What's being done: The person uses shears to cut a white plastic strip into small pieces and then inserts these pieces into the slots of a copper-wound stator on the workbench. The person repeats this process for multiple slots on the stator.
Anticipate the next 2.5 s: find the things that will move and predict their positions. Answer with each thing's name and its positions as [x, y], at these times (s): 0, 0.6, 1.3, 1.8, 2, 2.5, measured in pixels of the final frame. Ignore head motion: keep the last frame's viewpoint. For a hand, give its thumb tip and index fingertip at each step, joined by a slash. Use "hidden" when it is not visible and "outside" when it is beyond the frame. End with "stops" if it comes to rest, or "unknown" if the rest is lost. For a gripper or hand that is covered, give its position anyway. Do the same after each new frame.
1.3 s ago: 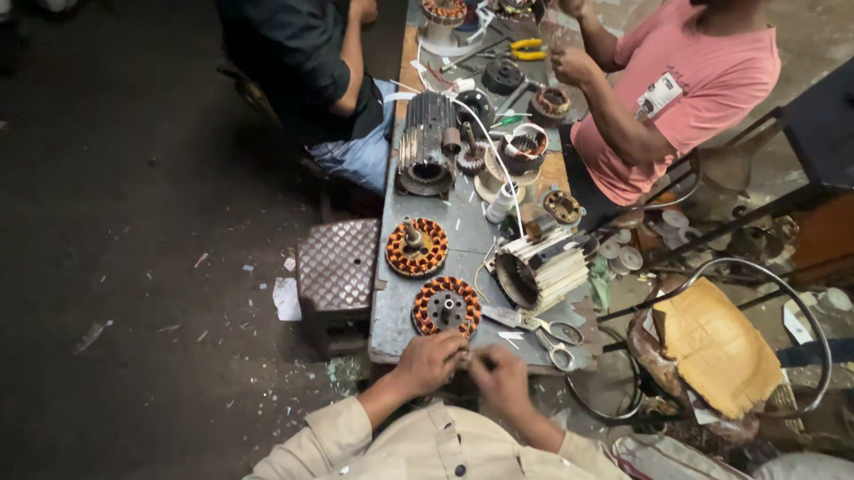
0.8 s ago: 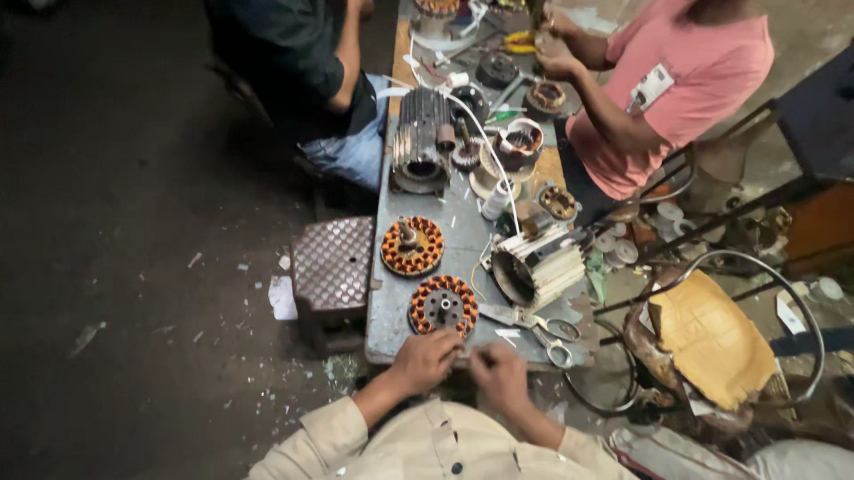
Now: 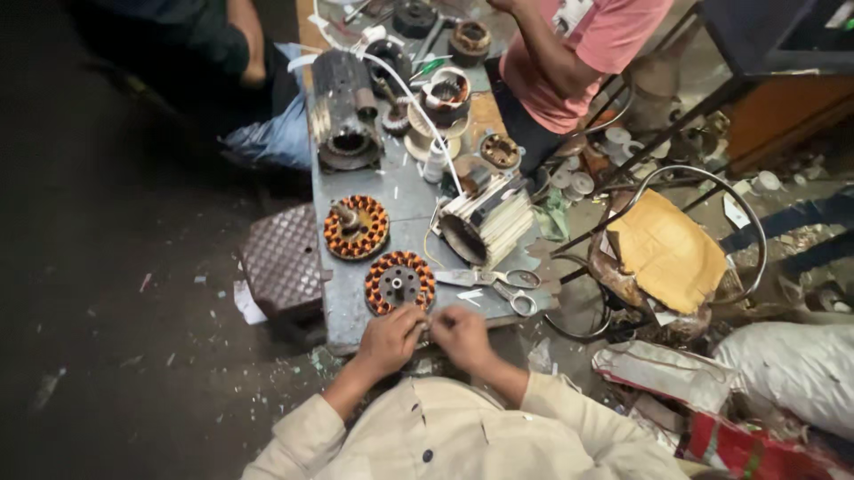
left hand: [426, 324]/[425, 315] [423, 338]/[422, 328] [423, 346]/[416, 337] [414, 310]/[409, 310] [412, 314]/[408, 310] [401, 319]/[401, 305]
right hand: [429, 326]/[433, 326] [448, 345]/[449, 344] [456, 360]/[461, 361] [453, 357]/[459, 355] stops

